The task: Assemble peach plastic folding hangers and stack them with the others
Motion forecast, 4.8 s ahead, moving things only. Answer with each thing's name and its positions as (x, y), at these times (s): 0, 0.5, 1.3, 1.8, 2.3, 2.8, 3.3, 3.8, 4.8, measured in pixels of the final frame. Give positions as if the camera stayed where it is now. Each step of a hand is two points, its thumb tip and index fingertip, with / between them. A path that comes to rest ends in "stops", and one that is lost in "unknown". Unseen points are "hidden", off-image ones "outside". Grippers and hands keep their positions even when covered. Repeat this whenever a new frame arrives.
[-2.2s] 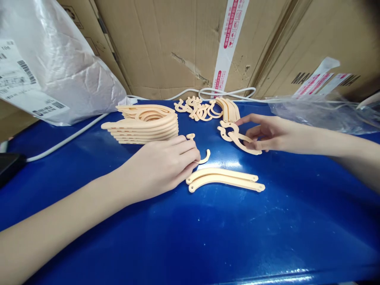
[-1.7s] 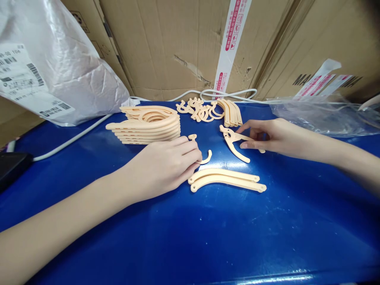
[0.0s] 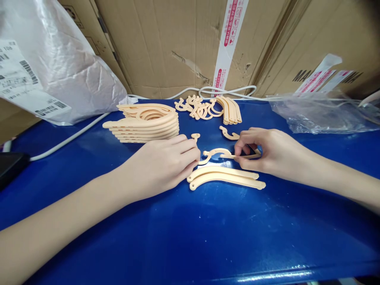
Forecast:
small peach hanger clip piece: (227, 155) (235, 133) (238, 140) (236, 139) (230, 136) (227, 138) (227, 141) (226, 143) (228, 140)
left hand: (199, 162)/(194, 162) (197, 160)/(192, 162) (198, 161)/(193, 161) (197, 161)/(193, 161) (197, 162)/(193, 161) (197, 161)/(193, 161) (198, 162)/(194, 162) (198, 161)/(195, 160) (191, 155)/(192, 158)
right hand: (238, 159)/(239, 159) (247, 135)/(248, 135) (245, 141)/(247, 142) (234, 144)/(229, 131) (236, 144)/(229, 132) (240, 142)/(224, 134) (236, 142)/(224, 135) (232, 147)/(224, 140) (234, 142)/(226, 135)

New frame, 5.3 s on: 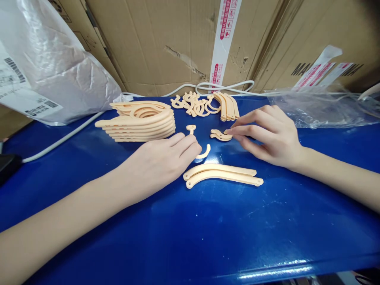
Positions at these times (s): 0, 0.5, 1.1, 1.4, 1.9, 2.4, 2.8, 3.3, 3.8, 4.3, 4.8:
peach plastic hanger hook: (202, 154) (219, 165) (232, 145) (223, 149) (227, 145) (244, 128) (232, 137) (235, 130) (237, 128) stops
long curved peach hanger arm: (224, 175) (224, 175) (223, 175) (226, 183) (206, 154) (196, 161) (205, 167) (207, 161) (209, 160) (212, 166) (213, 165)
left hand: (190, 152)/(193, 153) (224, 210)/(226, 205) (208, 186)/(200, 175) (205, 181)/(197, 177) (201, 133)/(205, 145) (204, 174)/(187, 171) (208, 176)/(206, 168) (206, 168)/(209, 160) (206, 169)/(211, 159) (206, 170)/(216, 158) (202, 168)/(217, 156)
right hand: (238, 138)/(226, 133) (230, 155)/(215, 153) (227, 145)/(226, 142) (225, 149)/(223, 148) (228, 146)/(229, 147) (236, 134)/(241, 134) (226, 152)/(226, 154) (227, 144)/(231, 137) (227, 143)/(231, 129) (227, 144)/(229, 129) (231, 142)/(235, 130)

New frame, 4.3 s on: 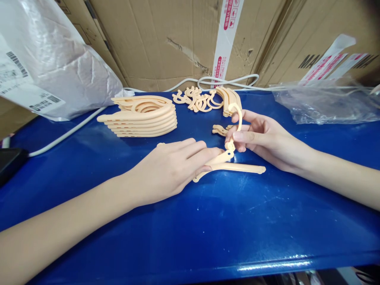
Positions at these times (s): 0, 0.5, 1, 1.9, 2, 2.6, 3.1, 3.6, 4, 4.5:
peach plastic hanger hook: (239, 123) (242, 123) (239, 126) (238, 128) (237, 128) (238, 128) (237, 129) (236, 131) (236, 133) (233, 141)
long curved peach hanger arm: (214, 162) (215, 160) (213, 159) (215, 161) (215, 161) (217, 161) (219, 164) (219, 165) (221, 167) (208, 150)
left hand: (207, 165)/(218, 153) (203, 163)/(219, 151) (202, 161)/(216, 152) (202, 162)/(217, 150) (204, 162)/(217, 151) (202, 161)/(219, 150) (206, 164)/(221, 153) (207, 165)/(220, 155) (206, 164)/(219, 156) (205, 158)/(213, 143)
right hand: (229, 138)/(231, 124) (233, 136)/(238, 125) (231, 141)/(236, 130) (232, 142)/(235, 131) (232, 141)/(235, 132) (231, 141)/(224, 120) (232, 143)/(223, 123) (231, 146)/(222, 123) (229, 151)/(222, 127) (223, 161)/(215, 136)

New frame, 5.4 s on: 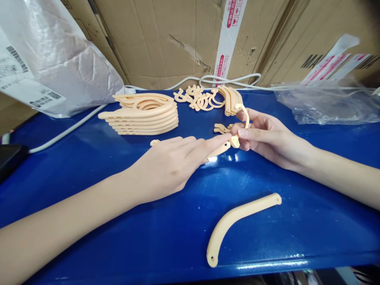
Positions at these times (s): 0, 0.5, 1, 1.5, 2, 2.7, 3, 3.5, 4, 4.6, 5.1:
peach plastic hanger hook: (246, 122) (241, 126) (240, 129) (242, 129) (243, 130) (245, 129) (246, 131) (245, 128) (220, 134) (214, 134) (214, 134)
long curved peach hanger arm: (214, 153) (218, 158) (220, 160) (219, 159) (215, 159) (216, 157) (216, 157) (197, 161) (190, 176) (182, 175) (179, 177)
long curved peach hanger arm: (236, 212) (236, 212) (236, 212) (236, 212) (236, 212) (236, 212) (236, 212) (236, 212) (236, 212) (219, 176) (227, 171)
left hand: (200, 157)/(224, 139) (199, 159)/(231, 145) (199, 159)/(232, 150) (201, 158)/(231, 146) (195, 155)/(231, 142) (194, 156)/(223, 144) (197, 159)/(223, 146) (211, 166)/(213, 163) (219, 157)/(211, 170) (213, 154)/(211, 163) (210, 155)/(217, 158)
right hand: (235, 135)/(244, 124) (234, 140)/(241, 129) (233, 143)/(236, 131) (230, 145)/(229, 126) (229, 146)/(236, 130) (228, 149)/(237, 132) (228, 150)/(240, 133) (233, 169)/(242, 153) (242, 251)/(233, 195) (226, 176)/(224, 175) (230, 166)/(228, 173)

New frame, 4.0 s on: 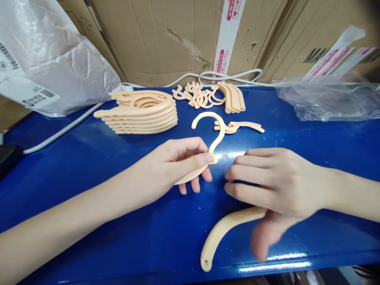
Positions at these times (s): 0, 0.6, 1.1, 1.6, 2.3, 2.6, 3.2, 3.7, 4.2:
peach plastic hanger hook: (220, 132) (214, 132) (214, 132) (213, 130) (216, 133) (216, 133) (218, 131) (220, 136) (219, 136)
long curved peach hanger arm: (189, 176) (181, 175) (178, 177) (176, 176) (176, 178) stops
long curved peach hanger arm: (232, 219) (219, 175) (227, 170) (226, 167) (228, 165) stops
left hand: (220, 156)/(211, 169) (213, 153)/(211, 163) (210, 154)/(217, 157) (211, 150)/(217, 154) (210, 152)/(221, 154) (209, 151)/(221, 155) (210, 153)/(223, 156) (212, 158)/(223, 156) (210, 158)/(223, 161)
right hand: (243, 254)/(234, 195) (226, 175)/(225, 174) (231, 165)/(229, 172) (223, 179)/(225, 167) (226, 171)/(229, 165) (223, 170)/(232, 163) (224, 168)/(231, 160) (225, 164)/(237, 162) (226, 165)/(235, 161)

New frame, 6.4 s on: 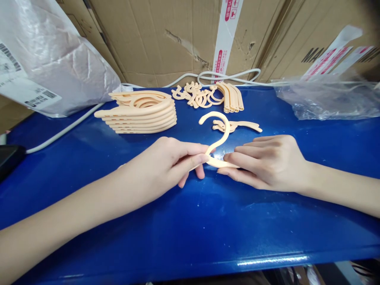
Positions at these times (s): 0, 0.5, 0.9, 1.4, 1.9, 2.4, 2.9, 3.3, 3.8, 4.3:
peach plastic hanger hook: (226, 133) (231, 135) (224, 126) (238, 105) (229, 121) (225, 137) (227, 133) (226, 136) (222, 139) (220, 140)
long curved peach hanger arm: (178, 164) (136, 155) (140, 153) (221, 163) (224, 165) (225, 163) (225, 160) (225, 166) (221, 168) (220, 167)
long curved peach hanger arm: (230, 165) (238, 153) (233, 126) (246, 93) (232, 109) (225, 121) (226, 120) (225, 120) (222, 123) (220, 126)
small peach hanger clip piece: (232, 128) (232, 128) (232, 128) (232, 128) (232, 128) (226, 148) (226, 151) (223, 149) (218, 148) (214, 152)
small peach hanger clip piece: (235, 123) (235, 123) (235, 123) (235, 123) (235, 123) (225, 143) (226, 147) (223, 146) (217, 144) (214, 147)
left hand: (209, 159)/(205, 178) (209, 169)/(210, 163) (214, 173)/(216, 158) (214, 172)/(211, 161) (209, 171)/(218, 164) (210, 169)/(222, 155) (213, 171)/(216, 157) (214, 173)/(220, 155) (215, 178)/(220, 154) (213, 172)/(218, 162)
right hand: (223, 171)/(233, 164) (219, 165)/(238, 149) (226, 160)/(231, 135) (246, 118)/(238, 116) (236, 124)/(229, 125) (233, 134)/(228, 137) (238, 131)/(233, 138) (233, 136)/(229, 139) (232, 138)/(225, 142) (228, 142)/(222, 144)

